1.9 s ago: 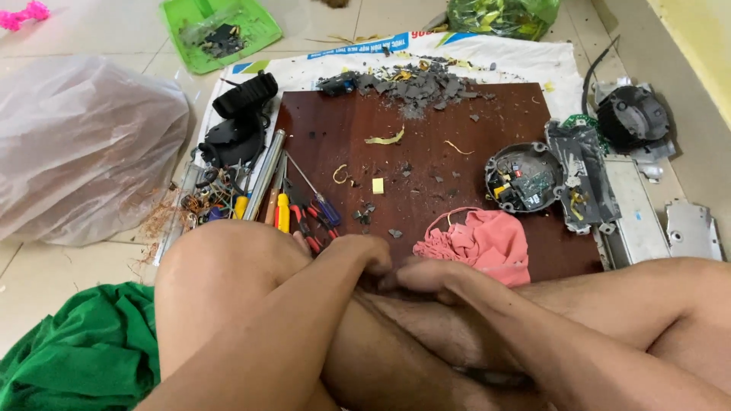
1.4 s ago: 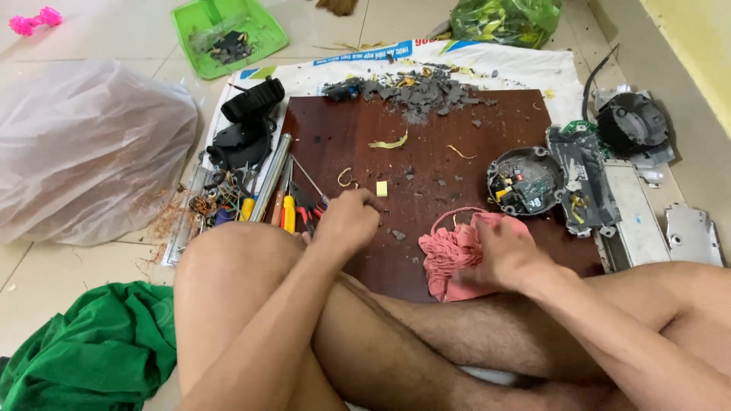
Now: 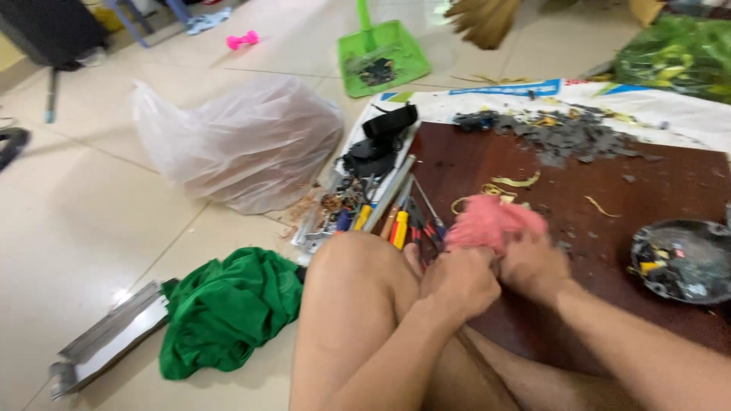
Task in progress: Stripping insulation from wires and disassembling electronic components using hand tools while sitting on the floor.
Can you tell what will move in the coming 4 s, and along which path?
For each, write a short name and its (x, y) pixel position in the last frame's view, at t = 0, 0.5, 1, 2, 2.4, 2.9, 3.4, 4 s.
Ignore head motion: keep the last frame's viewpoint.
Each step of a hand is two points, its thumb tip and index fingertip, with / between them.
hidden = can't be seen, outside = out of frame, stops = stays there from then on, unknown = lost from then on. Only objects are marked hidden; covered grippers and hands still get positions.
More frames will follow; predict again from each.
pink cloth: (493, 224) (472, 235) (517, 293) (496, 193) (557, 320) (596, 182) (710, 351) (710, 351)
purple-handled screwdriver: (433, 215) (433, 215) (433, 215) (440, 172) (460, 151) stops
small dark electronic component: hidden hidden hidden hidden hidden hidden (542, 295) (564, 304)
yellow square piece: (507, 199) (507, 199) (507, 199) (548, 173) (561, 177) hidden hidden hidden
yellow tape strip: (517, 182) (517, 182) (517, 182) (524, 153) (532, 151) stops
left hand: (488, 270)/(490, 275) (486, 262)/(487, 266) (489, 261)/(509, 268) (464, 241)/(478, 234) (477, 246)/(493, 242) (494, 263)/(501, 254) (542, 314)/(543, 293) (552, 312)/(552, 299)
right hand: (504, 264)/(511, 257) (484, 296)/(490, 253) (515, 331)/(497, 312) (509, 196)/(498, 191) (561, 300)/(561, 289) (625, 209)/(637, 169) (571, 308)/(560, 288) (583, 306)/(571, 307)

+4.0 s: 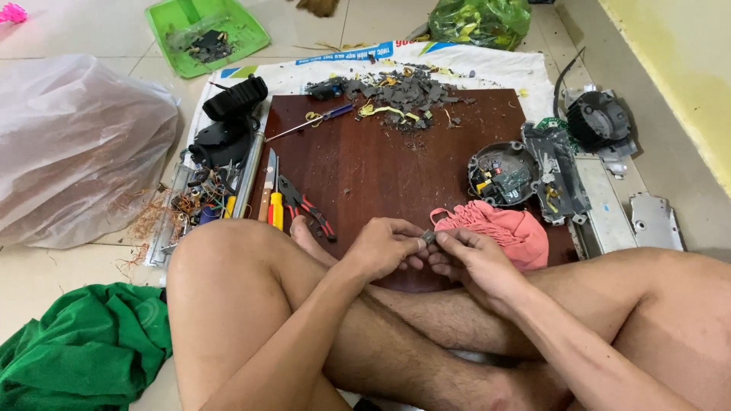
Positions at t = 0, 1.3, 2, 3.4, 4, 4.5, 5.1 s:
red and black pliers: (300, 204) (300, 204) (300, 204) (428, 207) (458, 231) (456, 238) (427, 198)
small dark electronic component: (427, 237) (430, 243) (432, 243) (488, 212) (485, 213) (476, 216) (426, 160)
left hand: (419, 247)/(419, 236) (425, 252)/(423, 235) (375, 215)/(371, 212) (412, 237)/(409, 215) (434, 260)/(434, 221) (453, 254)/(430, 243) (448, 231)/(432, 221)
right hand: (440, 234)/(433, 238) (435, 257)/(439, 231) (438, 239)/(431, 236) (499, 214)/(498, 205) (486, 220)/(489, 213) (480, 224)/(483, 216) (404, 276)/(421, 221)

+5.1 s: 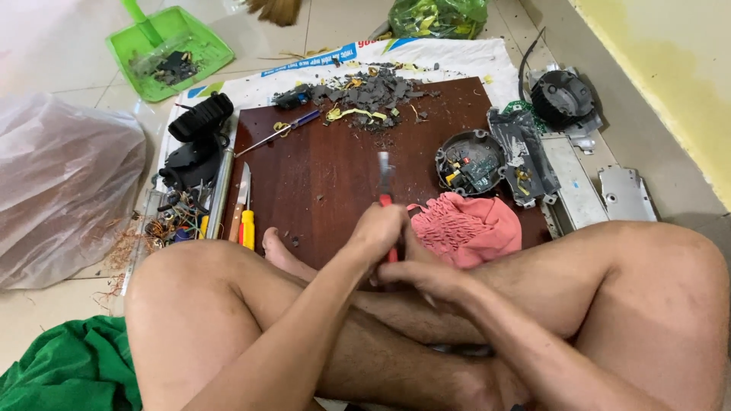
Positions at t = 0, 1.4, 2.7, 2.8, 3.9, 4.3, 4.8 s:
red and black pliers: (385, 196) (399, 235) (309, 217) stops
small dark electronic component: (384, 159) (422, 211) (406, 237) (407, 235) (400, 226) (399, 228) (410, 238)
left hand: (411, 227)/(399, 219) (390, 258)/(387, 253) (402, 253)/(398, 242) (402, 250)/(401, 236) (397, 234)/(393, 217) (405, 240)/(396, 222) (402, 242)/(403, 229)
right hand: (371, 277)/(389, 220) (426, 214)/(429, 206) (411, 245)/(408, 236) (410, 242)/(407, 235) (417, 231)/(417, 226) (446, 150)/(448, 160) (420, 235)/(414, 232)

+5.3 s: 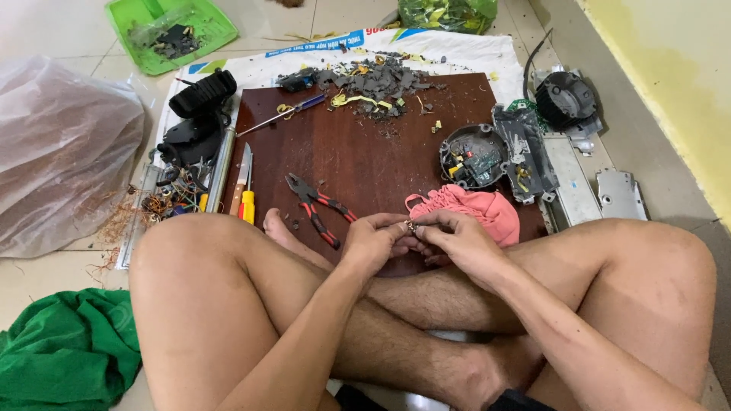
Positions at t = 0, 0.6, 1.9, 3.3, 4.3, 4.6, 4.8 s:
left hand: (402, 227)/(405, 219) (401, 234)/(397, 214) (402, 240)/(405, 231) (406, 234)/(410, 228) (405, 241)/(410, 236) (406, 231)/(410, 229) (407, 228)/(412, 229)
right hand: (418, 229)/(414, 223) (421, 231)/(419, 221) (423, 215)/(421, 232) (422, 226)/(419, 230) (413, 240)/(412, 237) (418, 229)/(415, 227) (419, 228)/(418, 227)

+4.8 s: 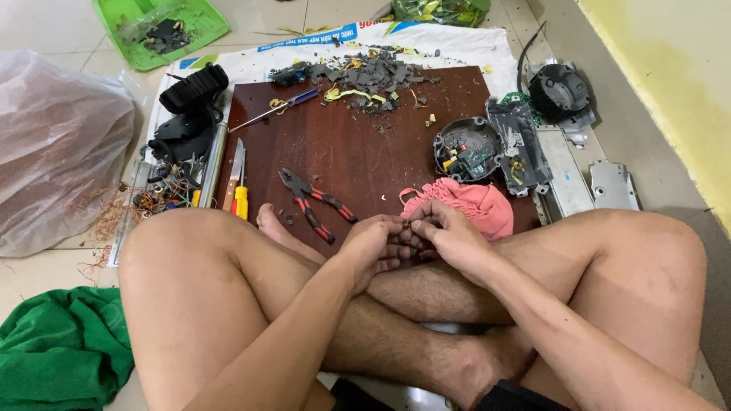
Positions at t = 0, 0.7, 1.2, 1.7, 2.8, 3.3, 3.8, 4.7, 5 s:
left hand: (401, 225)/(407, 225) (408, 230)/(411, 221) (405, 232)/(406, 221) (401, 231)/(401, 221) (402, 234)/(399, 221) (388, 217)/(392, 206) (412, 231)/(403, 219) stops
right hand: (414, 224)/(413, 223) (421, 220)/(418, 216) (415, 223)/(410, 216) (419, 216)/(417, 219) (404, 235)/(400, 222) (413, 233)/(403, 221) (421, 219)/(413, 214) stops

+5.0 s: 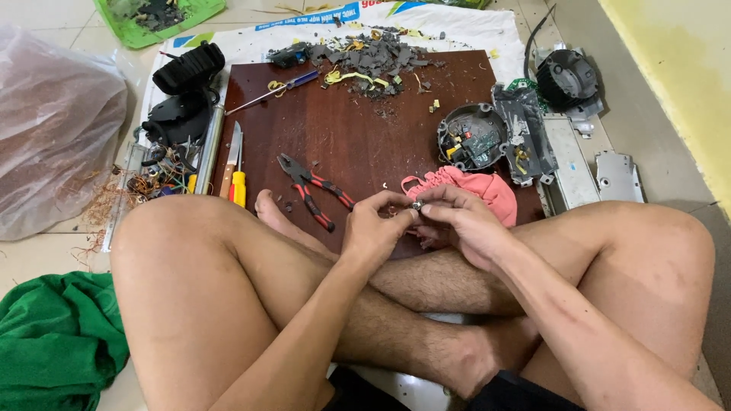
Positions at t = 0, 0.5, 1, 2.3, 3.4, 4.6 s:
red and black pliers: (310, 184) (310, 184) (310, 184) (347, 183) (405, 199) (394, 169)
small dark electronic component: (417, 207) (415, 205) (411, 214) (452, 179) (444, 187) (398, 127)
left hand: (412, 217)/(409, 203) (410, 215)/(410, 203) (408, 222)/(406, 215) (344, 195)/(318, 188) (389, 229)/(395, 187) (410, 200)/(411, 191)
right hand: (423, 209)/(422, 198) (421, 205)/(417, 202) (416, 215)/(416, 216) (459, 181)/(453, 179) (449, 192)/(453, 191) (374, 252)/(376, 214)

